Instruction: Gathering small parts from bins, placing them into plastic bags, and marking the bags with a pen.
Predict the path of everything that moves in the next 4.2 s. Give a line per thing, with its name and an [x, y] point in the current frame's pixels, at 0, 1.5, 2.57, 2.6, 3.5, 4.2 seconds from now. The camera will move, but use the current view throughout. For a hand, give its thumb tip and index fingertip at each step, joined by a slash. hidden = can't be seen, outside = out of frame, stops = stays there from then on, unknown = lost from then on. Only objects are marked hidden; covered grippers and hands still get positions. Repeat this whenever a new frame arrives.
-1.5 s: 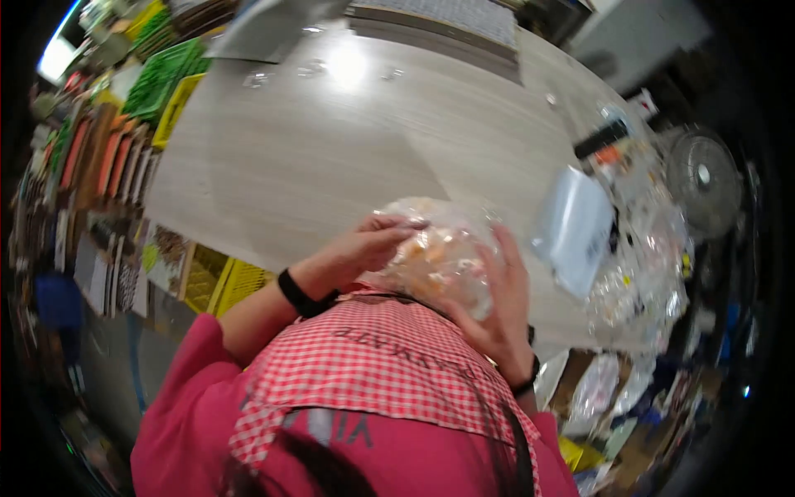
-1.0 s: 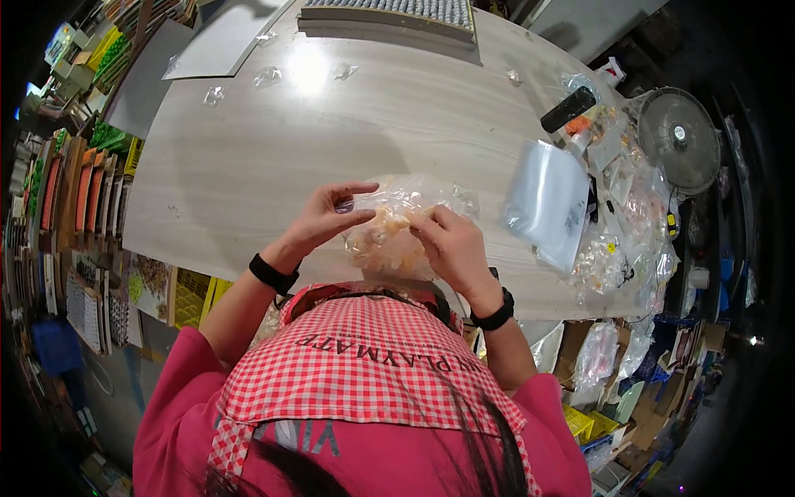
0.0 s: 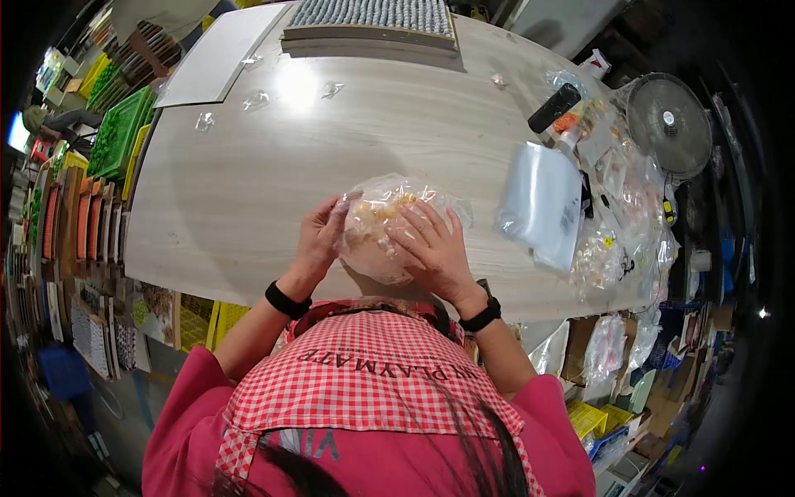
clear bag of orange and pink parts: [388, 232] [356, 249] [363, 264] [363, 263] [372, 257] [370, 253]
clear outer plastic bag: [397, 226] [361, 241] [364, 256] [364, 255] [376, 249] [385, 245]
left hand: [346, 202]/[359, 196] [293, 218]/[314, 215] [298, 248]/[317, 243] [296, 248]/[316, 243] [301, 232]/[321, 233] unknown
right hand: [406, 253]/[400, 225] [402, 229]/[399, 213] [393, 251]/[395, 239] [393, 248]/[395, 237] [438, 227]/[434, 228] [458, 196]/[460, 190]

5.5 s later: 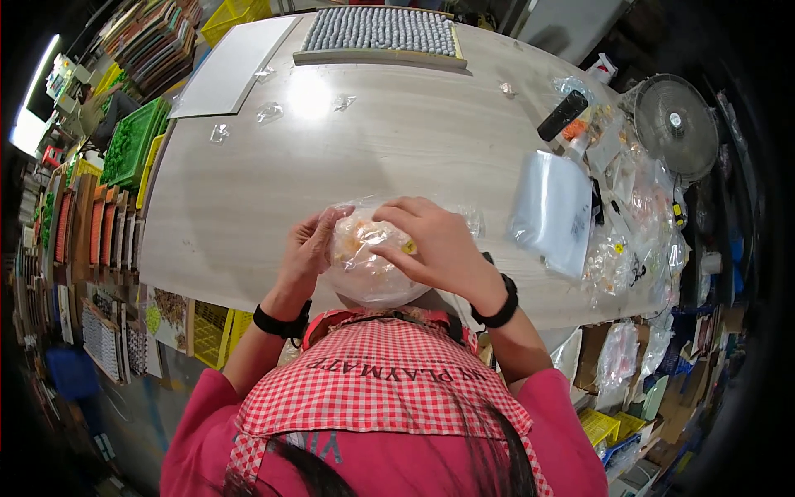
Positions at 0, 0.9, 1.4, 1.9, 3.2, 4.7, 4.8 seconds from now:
clear bag of orange and pink parts: [373, 257] [377, 259] [375, 254] [373, 252] [382, 252] [391, 218] [397, 219]
clear outer plastic bag: [376, 251] [379, 254] [381, 248] [388, 204] [530, 124] [637, 223] [637, 223]
left hand: [329, 213]/[350, 212] [324, 203]/[344, 203] [327, 208]/[340, 202] [323, 209]/[337, 210] [327, 220]/[344, 221] [294, 183]/[310, 188] [304, 187]/[319, 193]
right hand: [391, 243]/[381, 220] [395, 218]/[376, 196] [384, 186]/[355, 163] [384, 118]/[369, 94] [579, 133]/[568, 116] [480, 185]/[466, 174] [477, 187]/[464, 177]

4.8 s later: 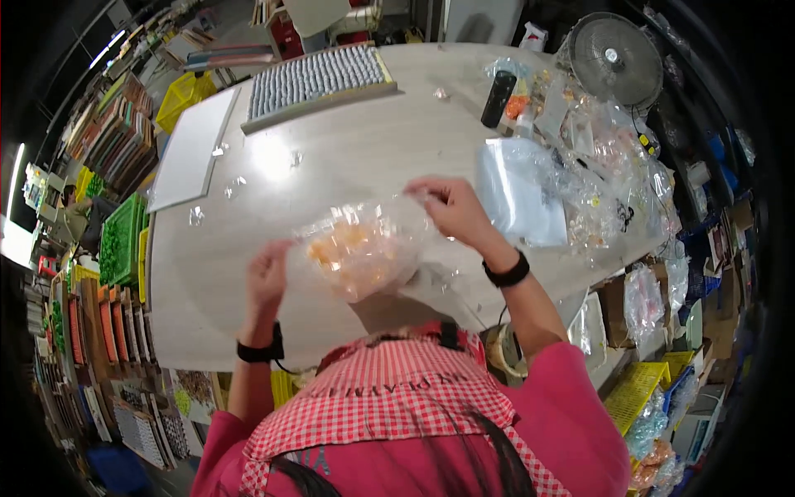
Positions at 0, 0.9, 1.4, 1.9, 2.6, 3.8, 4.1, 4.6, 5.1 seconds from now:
clear bag of orange and pink parts: [358, 251] [365, 247] [364, 246] [362, 246] [361, 240] [372, 259] [368, 257] [363, 252] [365, 268]
left hand: [273, 247]/[287, 249] outside [522, 369]/[569, 350] [485, 456]/[503, 447] [573, 464]/outside [305, 249]/[298, 248] [306, 237]/[300, 236] [316, 267]/[274, 223] [326, 231]/[353, 227]
right hand: [419, 198]/[405, 194] [418, 228]/[414, 221] [419, 230]/[415, 224] [416, 234]/[411, 229] [416, 230]/[410, 227] [437, 178]/[434, 176] [418, 197]/[423, 175] [395, 207]/[386, 217] [392, 215]/[390, 226]

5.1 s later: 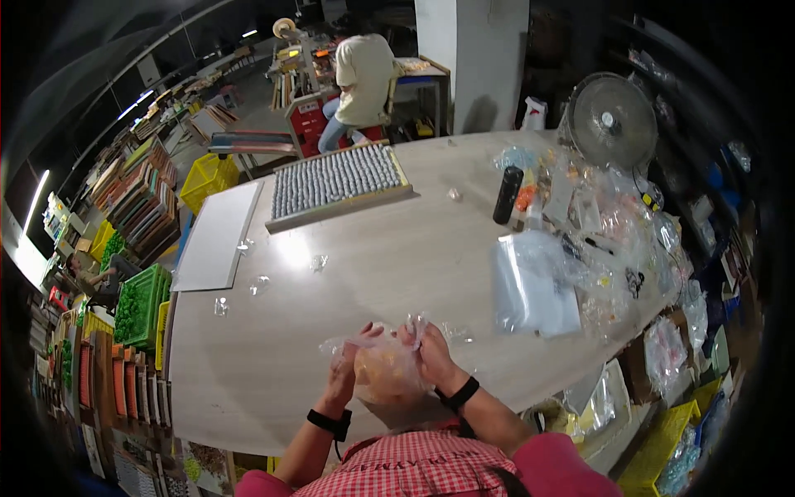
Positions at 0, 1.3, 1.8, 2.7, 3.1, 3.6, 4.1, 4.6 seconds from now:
clear bag of orange and pink parts: [388, 370] [389, 365] [388, 364] [380, 372] [382, 396] [380, 400] [384, 398] [379, 401]
left hand: [352, 339]/[376, 332] [396, 358]/[394, 348] [400, 359]/[395, 348] [364, 355]/[387, 350] [389, 361]/[396, 380] [391, 363]/[392, 386] [389, 361]/[399, 369] [405, 380]/[409, 375]
right hand: [413, 321]/[411, 332] [400, 355]/[400, 342] [401, 355]/[401, 342] [441, 321]/[439, 334] [405, 345]/[393, 353] [395, 363]/[389, 366] [407, 334]/[389, 339] [368, 371]/[356, 360]

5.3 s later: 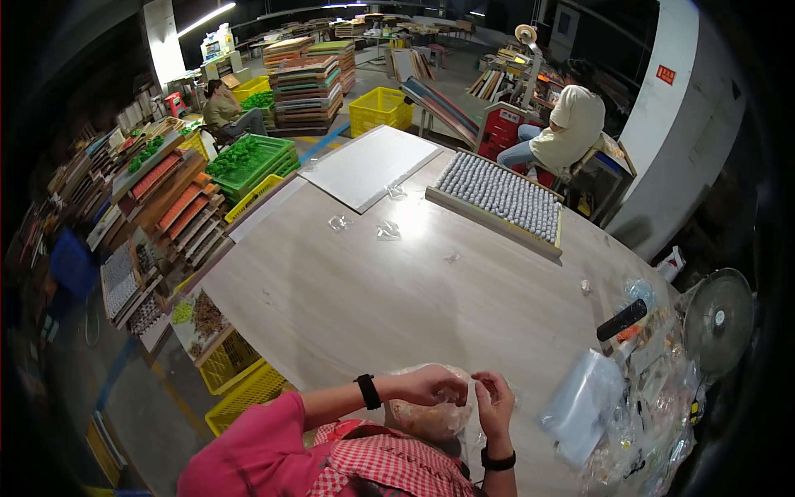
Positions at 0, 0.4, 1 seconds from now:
left hand: [456, 397]/[459, 400] [446, 387]/[455, 383] [407, 368]/[392, 365]
right hand: [475, 385]/[473, 380] [462, 370]/[452, 358] [466, 393]/[461, 390]

